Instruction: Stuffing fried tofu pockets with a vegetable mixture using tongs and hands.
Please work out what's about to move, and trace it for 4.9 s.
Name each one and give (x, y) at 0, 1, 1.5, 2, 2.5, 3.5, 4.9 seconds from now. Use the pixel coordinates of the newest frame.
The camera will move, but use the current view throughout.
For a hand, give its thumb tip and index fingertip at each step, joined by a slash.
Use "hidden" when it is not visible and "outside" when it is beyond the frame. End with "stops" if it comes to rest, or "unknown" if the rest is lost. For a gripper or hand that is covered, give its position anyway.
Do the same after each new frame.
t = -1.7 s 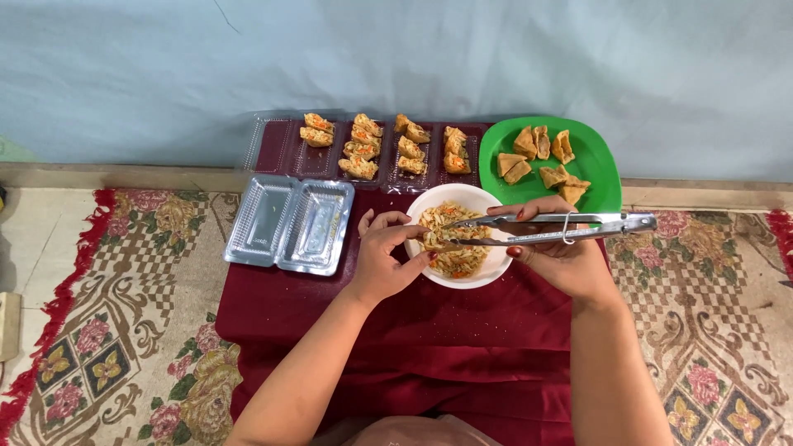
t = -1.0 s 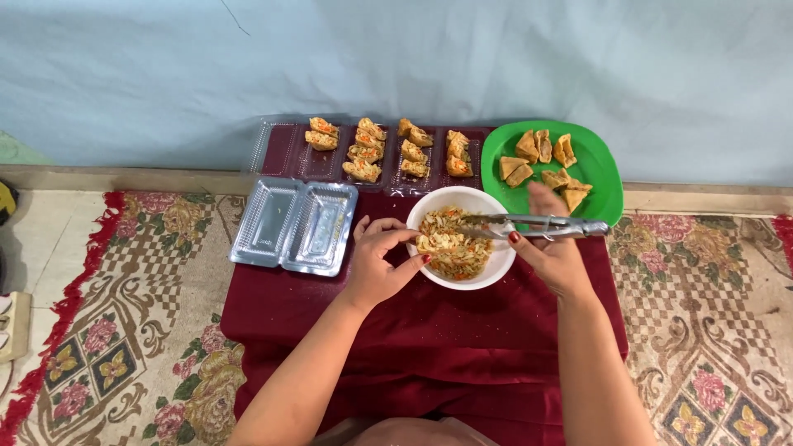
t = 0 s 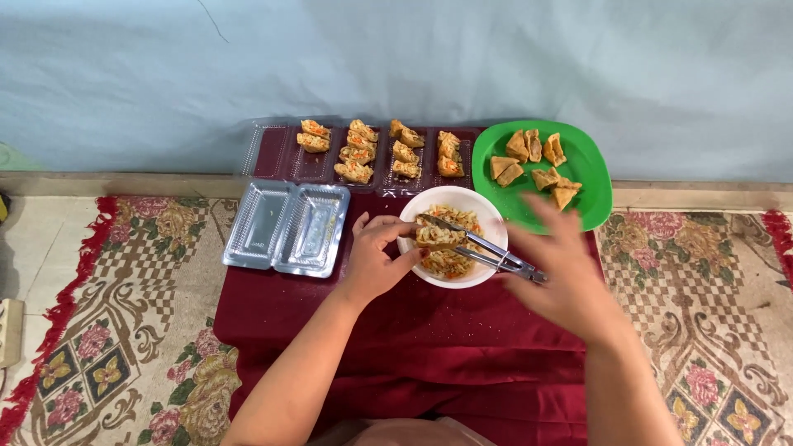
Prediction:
right hand: (500, 280)/(497, 226) (448, 259)/(439, 212) (448, 255)/(441, 222) (451, 243)/(444, 224) (446, 253)/(433, 236) (456, 246)/(456, 213) (443, 240)/(445, 228)

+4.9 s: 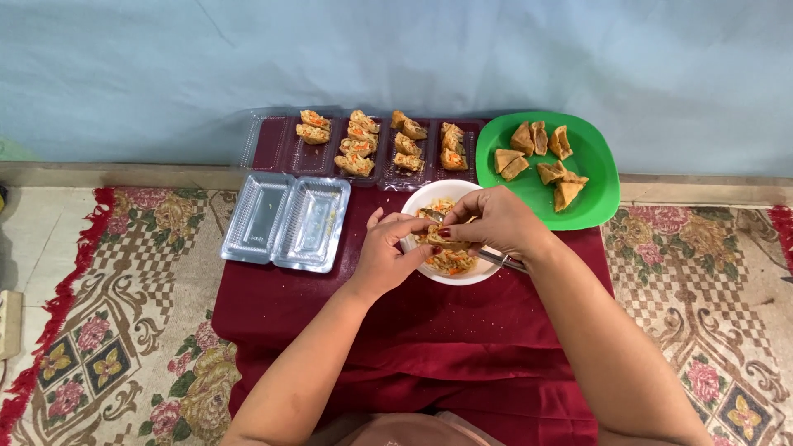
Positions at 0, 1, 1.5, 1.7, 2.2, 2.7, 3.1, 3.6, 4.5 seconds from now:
stuffed fried tofu pocket: (441, 235) (440, 223) (435, 213) (443, 216) (438, 239) (436, 240) (407, 215) (305, 144) (305, 139)
left hand: (435, 248)/(432, 226) (428, 241)/(421, 222) (425, 232)/(428, 222) (437, 242)/(433, 226) (425, 222)/(425, 217) (425, 224)/(422, 217) (394, 199)/(393, 190) (291, 138)/(290, 139) (289, 128)/(288, 141)
right hand: (448, 236)/(451, 224) (462, 210)/(465, 185) (427, 236)/(448, 193) (436, 239)/(453, 195) (438, 271)/(442, 212) (436, 268)/(442, 213) (451, 242)/(446, 229) (442, 268)/(439, 246) (458, 246)/(454, 226)

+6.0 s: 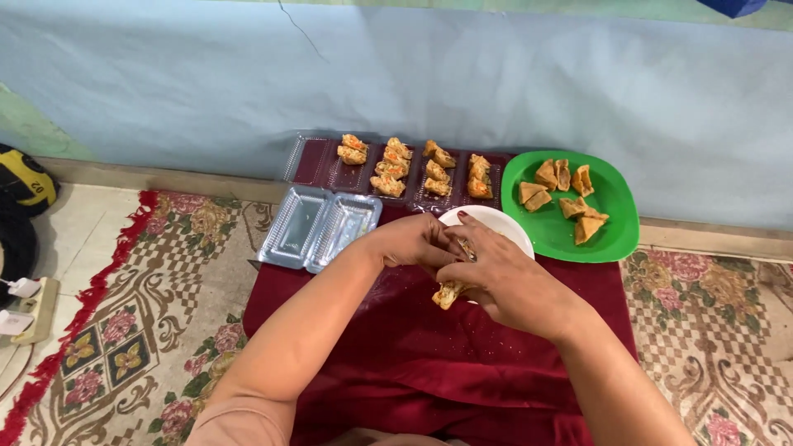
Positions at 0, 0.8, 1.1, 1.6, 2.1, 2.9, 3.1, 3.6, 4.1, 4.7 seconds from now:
stuffed fried tofu pocket: (447, 294) (452, 267) (422, 255) (335, 164) (346, 158) stops
left hand: (453, 265)/(465, 262) (441, 282)/(441, 254) (407, 266)/(412, 241) (322, 173)/(325, 155) (327, 166)/(333, 151) (326, 170)/(329, 141) (324, 174)/(329, 145) (335, 175)/(327, 147) (331, 173)/(326, 146) (430, 187)/(442, 191)
right hand: (469, 300)/(442, 281) (466, 282)/(454, 252) (464, 286)/(452, 245) (487, 266)/(485, 261) (485, 273)/(480, 259) (488, 255)/(485, 254) (486, 242)/(490, 242) (514, 250)/(510, 232) (599, 233)/(603, 210) (601, 205)/(604, 198)

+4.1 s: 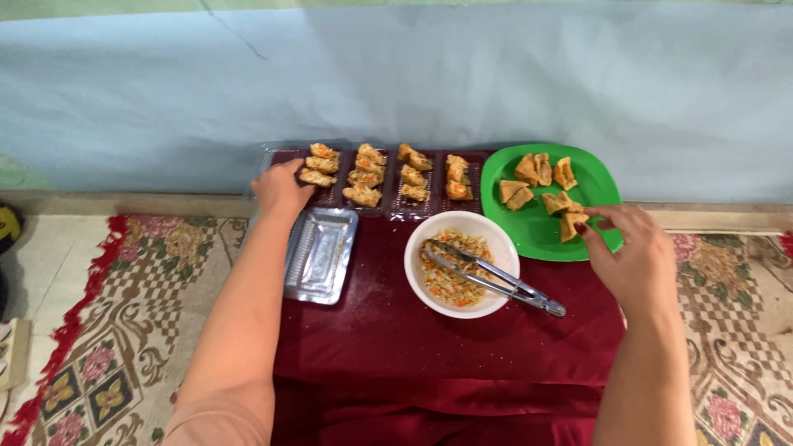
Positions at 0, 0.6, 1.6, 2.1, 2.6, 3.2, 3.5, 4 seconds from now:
metal tongs: (493, 278) (493, 278) (493, 278) (493, 278) (493, 278) (493, 278) (479, 265) (486, 263)
empty fried tofu pocket: (572, 225) (574, 229) (537, 209) (491, 243) (456, 234) (426, 206) (429, 212) (436, 214)
left hand: (308, 190)/(300, 163) (406, 202)/(421, 204) (442, 212)/(437, 195) (461, 260)/(467, 224) (452, 252)/(454, 223) (412, 220)/(414, 199) (424, 224)/(419, 208) (431, 228)/(426, 209)
right hand: (589, 235)/(590, 211) (589, 202)/(591, 194) (554, 201)/(549, 198) (505, 237)/(496, 208) (511, 226)/(498, 222) (503, 300)/(496, 246) (477, 276)/(475, 252) (488, 273)/(483, 258)

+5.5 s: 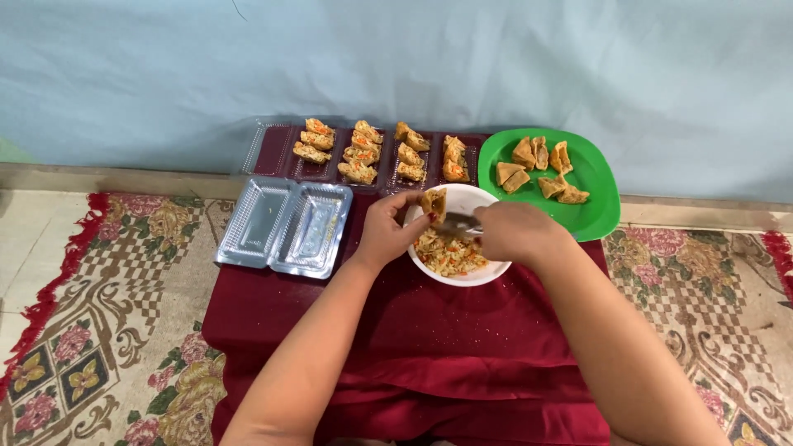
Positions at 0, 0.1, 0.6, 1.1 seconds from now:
metal tongs: (496, 229) (494, 236) (525, 246) (514, 233)
empty fried tofu pocket: (434, 204) (427, 206) (420, 206) (407, 200)
left hand: (431, 218)/(427, 201) (427, 217)/(420, 202) (422, 221)/(415, 210) (409, 211)/(404, 198)
right hand: (494, 240)/(486, 232) (492, 246)/(481, 240) (510, 258)/(497, 239) (506, 250)/(496, 223)

